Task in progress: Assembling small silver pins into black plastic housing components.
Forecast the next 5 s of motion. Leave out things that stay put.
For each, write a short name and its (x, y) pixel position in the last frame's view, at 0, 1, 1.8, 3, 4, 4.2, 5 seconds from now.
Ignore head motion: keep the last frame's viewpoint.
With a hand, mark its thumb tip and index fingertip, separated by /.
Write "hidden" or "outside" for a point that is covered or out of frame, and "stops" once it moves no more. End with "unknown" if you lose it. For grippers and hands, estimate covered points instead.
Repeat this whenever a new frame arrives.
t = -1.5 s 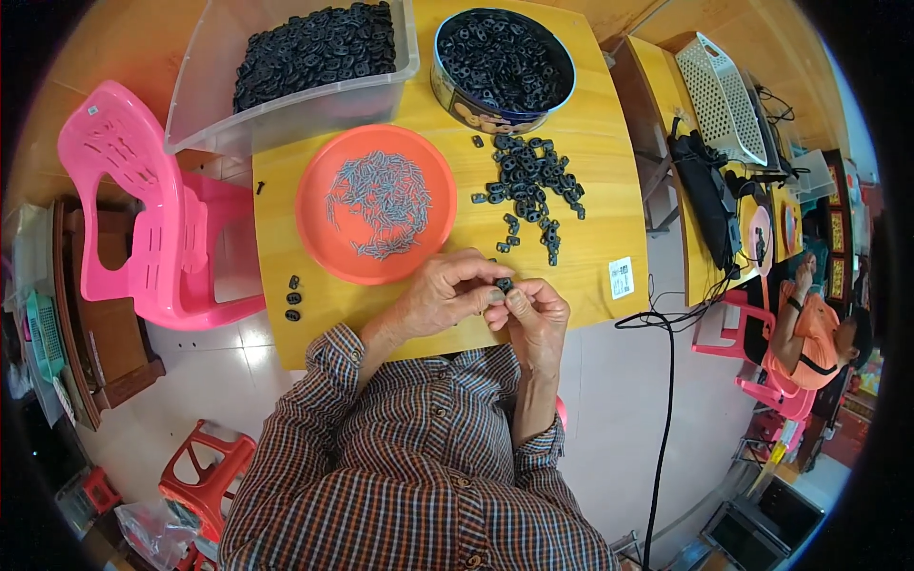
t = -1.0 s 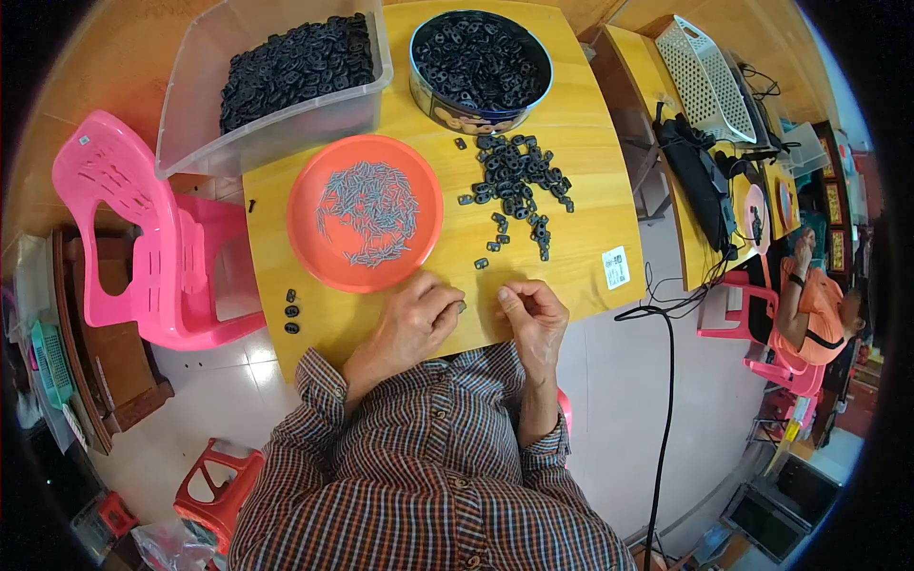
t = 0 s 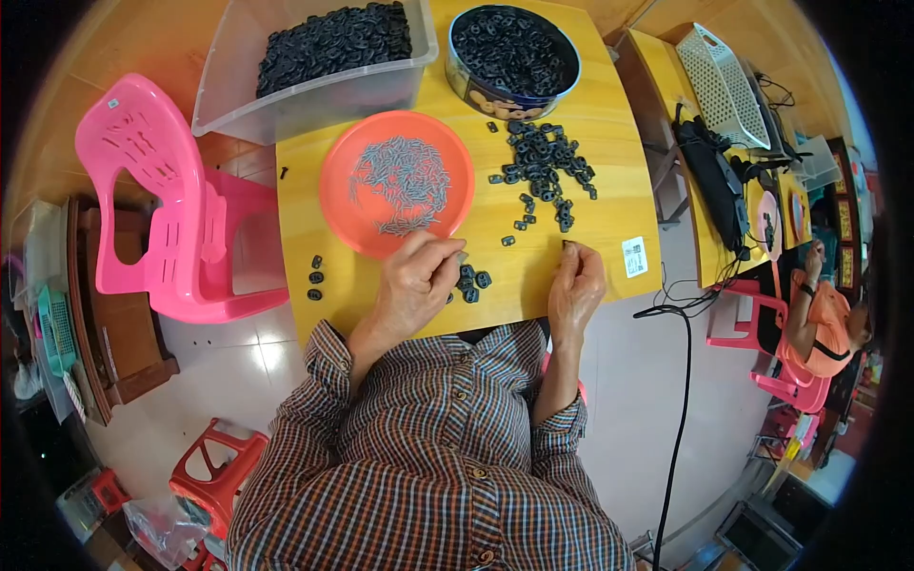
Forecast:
small black plastic insert: (566, 244) (506, 276) (500, 277) (495, 265) (479, 256) (479, 255) (487, 249)
left hand: (454, 257)/(457, 244) (496, 276)/(503, 266) (486, 278)/(492, 274) (483, 266)/(488, 263) (444, 254)/(435, 221) (445, 253)/(435, 223) (445, 239)/(444, 228)
right hand: (572, 248)/(574, 248) (512, 278)/(508, 281) (506, 281)/(505, 277) (506, 272)/(502, 276) (491, 268)/(494, 259) (490, 266)/(494, 258) (497, 256)/(492, 257)

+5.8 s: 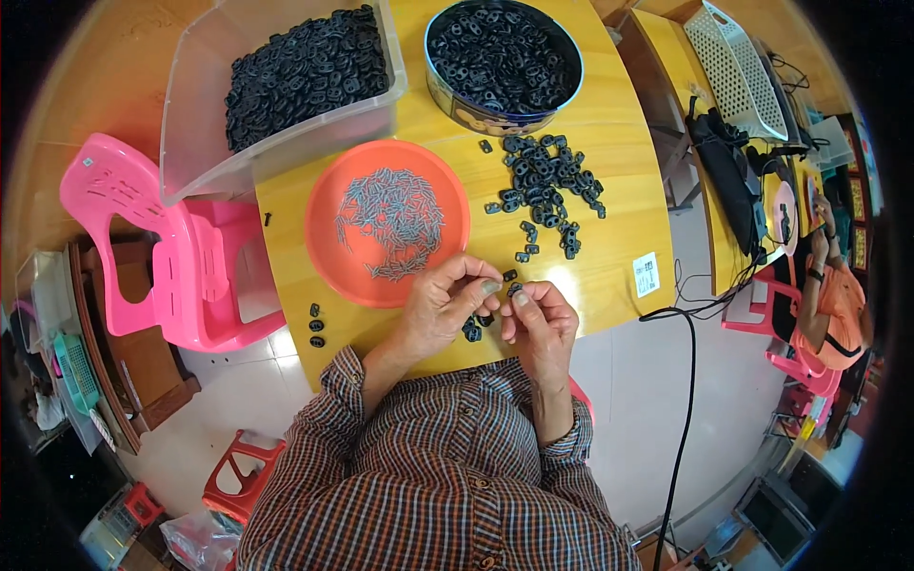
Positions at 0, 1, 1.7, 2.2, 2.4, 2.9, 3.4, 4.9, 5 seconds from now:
small black plastic insert: (514, 290) (514, 288) (515, 290) (521, 288) (525, 286) (526, 286) (521, 287) (583, 279) (583, 278)
small silver pin: (501, 284) (509, 284) (510, 290) (517, 286) (521, 286) (518, 284) (517, 285) hidden hidden
left hand: (489, 283)/(496, 278) (497, 284)/(501, 273) (500, 290)/(505, 279) (505, 287)/(510, 277) (508, 287)/(513, 277) (507, 284)/(513, 282) (507, 284)/(512, 286) (525, 242)/(540, 232) (519, 237)/(532, 224)
right hand: (524, 294)/(517, 296) (524, 293)/(515, 296) (522, 298)/(519, 303) (529, 295)/(522, 300) (533, 294)/(527, 299) (536, 292)/(529, 299) (529, 293)/(525, 301) (588, 286)/(579, 291) (590, 285)/(580, 291)

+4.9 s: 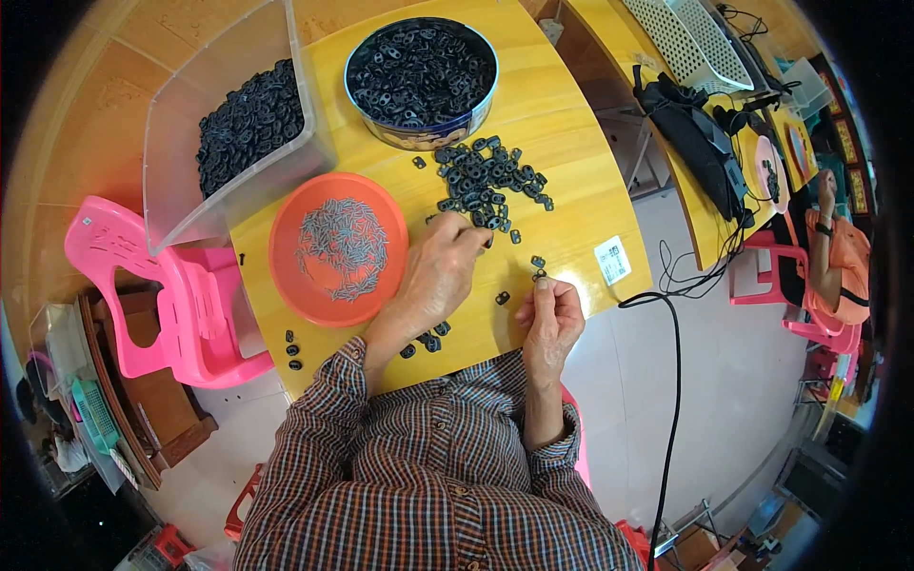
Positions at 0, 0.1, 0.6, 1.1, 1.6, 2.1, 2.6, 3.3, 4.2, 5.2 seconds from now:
small black plastic insert: (540, 276) (539, 275) (508, 283) (523, 277) (510, 287) (504, 288) (504, 283) (501, 284) (493, 301) (478, 312)
black oval plastic housing: hidden hidden hidden (489, 260) (488, 274) (482, 279) (488, 273) (491, 279) (487, 297) (472, 311)
left hand: (472, 249)/(484, 236) (465, 245)/(476, 229) (489, 249)/(489, 233) (480, 270)/(489, 247) (480, 280)/(492, 265) (473, 269)/(484, 268) (479, 279)/(490, 261) (482, 290)/(493, 270) (475, 305)/(489, 284) (466, 318)/(474, 305)
right hand: (546, 282)/(539, 289) (547, 281)/(539, 288) (517, 289)/(512, 292) (528, 285)/(522, 283) (518, 292)/(510, 291) (510, 294)/(504, 294) (512, 290)/(507, 290) (508, 290)/(503, 294) (499, 305)/(499, 304) (494, 306)/(494, 307)

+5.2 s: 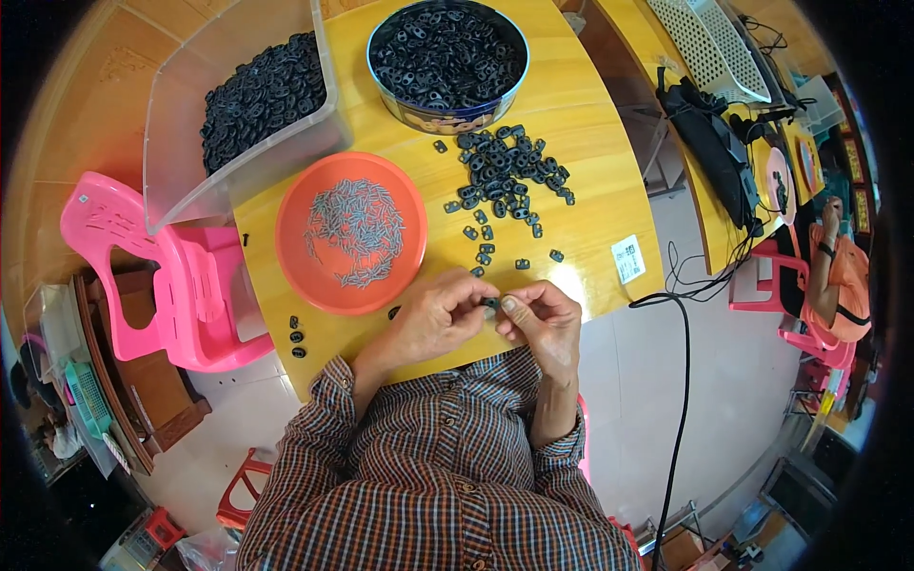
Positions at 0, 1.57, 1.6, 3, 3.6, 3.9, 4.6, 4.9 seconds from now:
small black plastic insert: hidden (501, 224) (499, 226) (483, 248) (477, 264) (475, 267) (459, 272) (465, 276)
small silver pin: hidden hidden hidden hidden hidden hidden (418, 256) (448, 272)
left hand: (481, 310)/(491, 297) (460, 301)/(460, 289) (459, 301)/(460, 289) (391, 257)/(393, 250) (392, 246)/(391, 239) (389, 247)/(390, 238) (406, 257)/(414, 249) (436, 270)/(445, 265)
right hand: (510, 299)/(511, 299) (514, 233)/(518, 220) (513, 236)/(517, 223) (494, 257)/(497, 250) (485, 270)/(482, 262) (485, 271)/(479, 268) (468, 275)/(463, 274) (474, 278)/(468, 280)

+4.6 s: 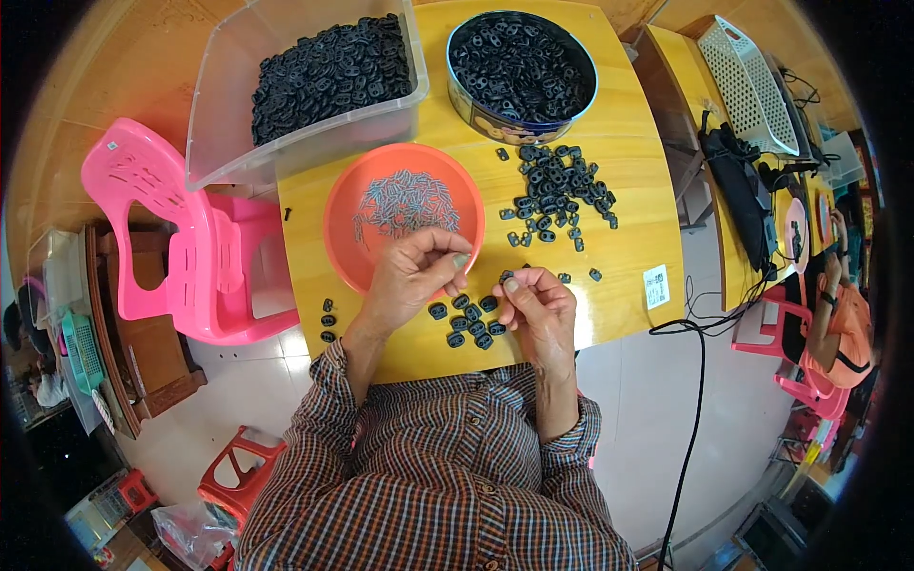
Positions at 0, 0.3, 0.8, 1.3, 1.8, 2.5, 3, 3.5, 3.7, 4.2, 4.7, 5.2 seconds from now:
small black plastic insert: (506, 277) (512, 281) (518, 284) (517, 282) (520, 281) (525, 284) (524, 286) (522, 285) (535, 284) stops
small silver pin: (468, 256) (497, 275) (510, 280) (510, 281) (514, 278) (522, 279) (521, 281) (520, 280) (528, 278) (527, 284) stops
left hand: (457, 255)/(466, 249) (487, 271)/(494, 269) (500, 276)/(505, 275) (500, 276)/(505, 277) (505, 277)/(510, 278) (509, 275)/(521, 267) (510, 276)/(520, 273) (512, 279)/(521, 275) (517, 279)/(526, 271) (518, 281)/(521, 280) stops
right hand: (514, 281)/(509, 280) (521, 284)/(513, 286) (526, 290)/(517, 294) (524, 289)/(517, 293) (524, 293)/(523, 296) (531, 294)/(529, 296) (529, 296)/(528, 302) (530, 293)/(527, 299) (543, 291)/(536, 296) stops

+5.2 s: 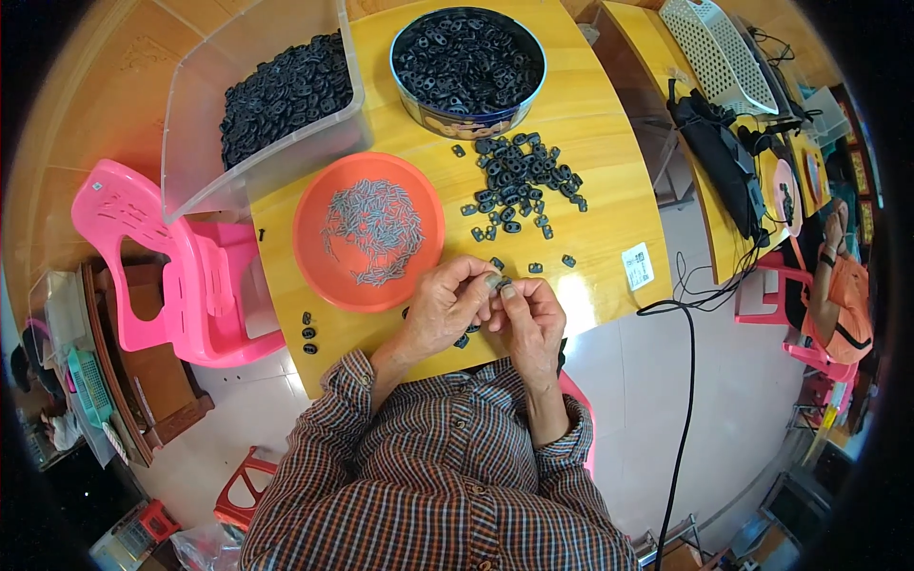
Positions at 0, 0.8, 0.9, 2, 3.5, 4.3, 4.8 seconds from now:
small black plastic insert: (504, 283) (522, 278) (534, 275) (557, 270) (546, 276) (540, 276) (536, 279)
black oval plastic housing: hidden hidden hidden (519, 243) (521, 273) (514, 260) (518, 263)
left hand: (489, 277)/(494, 280) (503, 272)/(508, 270) (500, 259)/(502, 250) (513, 252)/(524, 234) (515, 282)/(520, 271) (508, 270)/(518, 250) (509, 277)/(523, 251)
right hand: (511, 288)/(506, 292) (529, 284)/(527, 289) (539, 280)/(537, 286) (563, 276)/(558, 283) (549, 285)/(548, 281) (544, 284)/(542, 282) (543, 284)/(540, 291)

